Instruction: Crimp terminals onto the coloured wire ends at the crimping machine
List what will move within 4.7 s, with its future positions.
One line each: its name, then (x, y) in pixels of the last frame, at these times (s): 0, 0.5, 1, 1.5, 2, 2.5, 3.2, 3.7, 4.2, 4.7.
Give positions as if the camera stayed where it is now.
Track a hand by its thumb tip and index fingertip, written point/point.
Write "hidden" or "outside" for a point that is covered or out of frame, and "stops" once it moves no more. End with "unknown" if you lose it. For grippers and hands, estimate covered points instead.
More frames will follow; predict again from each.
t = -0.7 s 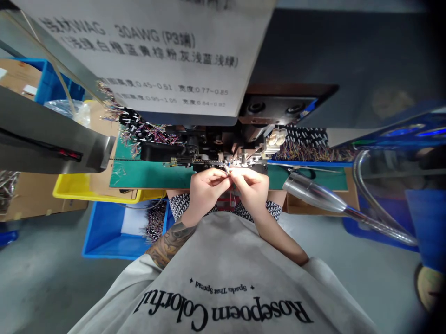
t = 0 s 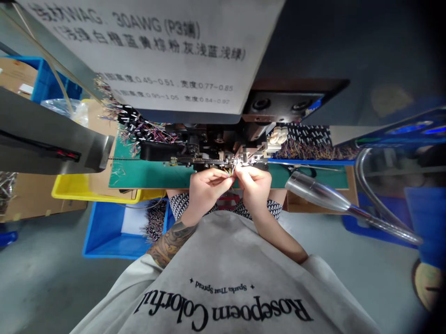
right hand: (236, 167)/(236, 183) (233, 168)/(228, 173) (235, 171)/(231, 176) (237, 166)/(233, 175) (238, 167)/(235, 179) (238, 165)/(237, 180) (236, 165)/(237, 182) (237, 168)/(234, 178) stops

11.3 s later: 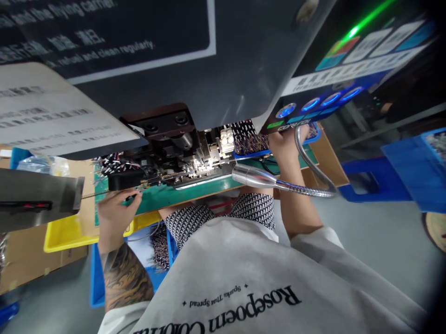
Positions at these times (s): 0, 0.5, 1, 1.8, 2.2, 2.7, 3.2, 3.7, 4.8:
multicoloured wire harness: (140, 191) (207, 200) (208, 195) (198, 180) (198, 178) (200, 180) (196, 177) (200, 178) (200, 178)
left hand: (139, 193)/(135, 193) (198, 199)/(198, 199) (210, 196)/(212, 196) (203, 185)/(201, 185) (203, 185)/(201, 186) (207, 185)/(202, 185) (204, 184)/(201, 185) (208, 184)/(203, 186) (208, 185)/(204, 185)

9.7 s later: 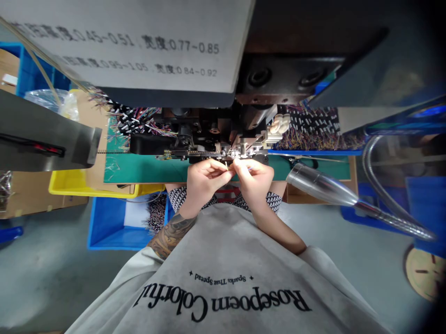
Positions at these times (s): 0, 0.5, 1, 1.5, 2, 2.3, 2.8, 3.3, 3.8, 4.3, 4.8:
multicoloured wire harness: (229, 164) (227, 162) (230, 164) (228, 163) (229, 164) (228, 165) (229, 165) (226, 163) (230, 164) (229, 167) (240, 179)
left hand: (235, 174)/(227, 171) (232, 171)/(228, 169) (235, 173)/(230, 172) (232, 170)/(227, 170) (234, 174)/(229, 173) (233, 175)/(228, 174) (235, 173)/(229, 173) (233, 173)/(229, 171) (235, 172)/(230, 171) (235, 174)/(231, 171) (241, 191)/(237, 187)
right hand: (235, 160)/(231, 170) (233, 159)/(229, 168) (235, 161)/(230, 168) (234, 156)/(230, 166) (234, 164)/(228, 168) (231, 165)/(227, 169) (234, 159)/(233, 171) (232, 163)/(228, 169) (233, 158)/(232, 170) (233, 163)/(229, 169) (235, 178)/(230, 180)

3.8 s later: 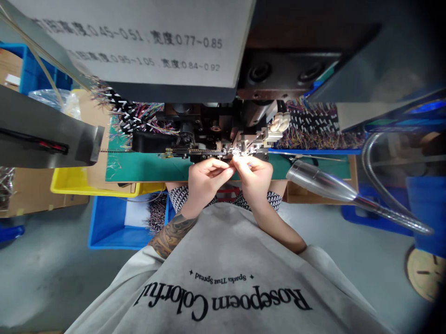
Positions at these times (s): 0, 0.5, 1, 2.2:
multicoloured wire harness: (231, 162) (229, 165) (240, 177) (243, 182)
left hand: (236, 170)/(230, 170) (236, 172)/(232, 169) (241, 189)/(237, 185) (248, 194)/(242, 192)
right hand: (234, 156)/(233, 168) (233, 161)/(230, 167) (236, 176)/(231, 177) (241, 177)/(235, 189)

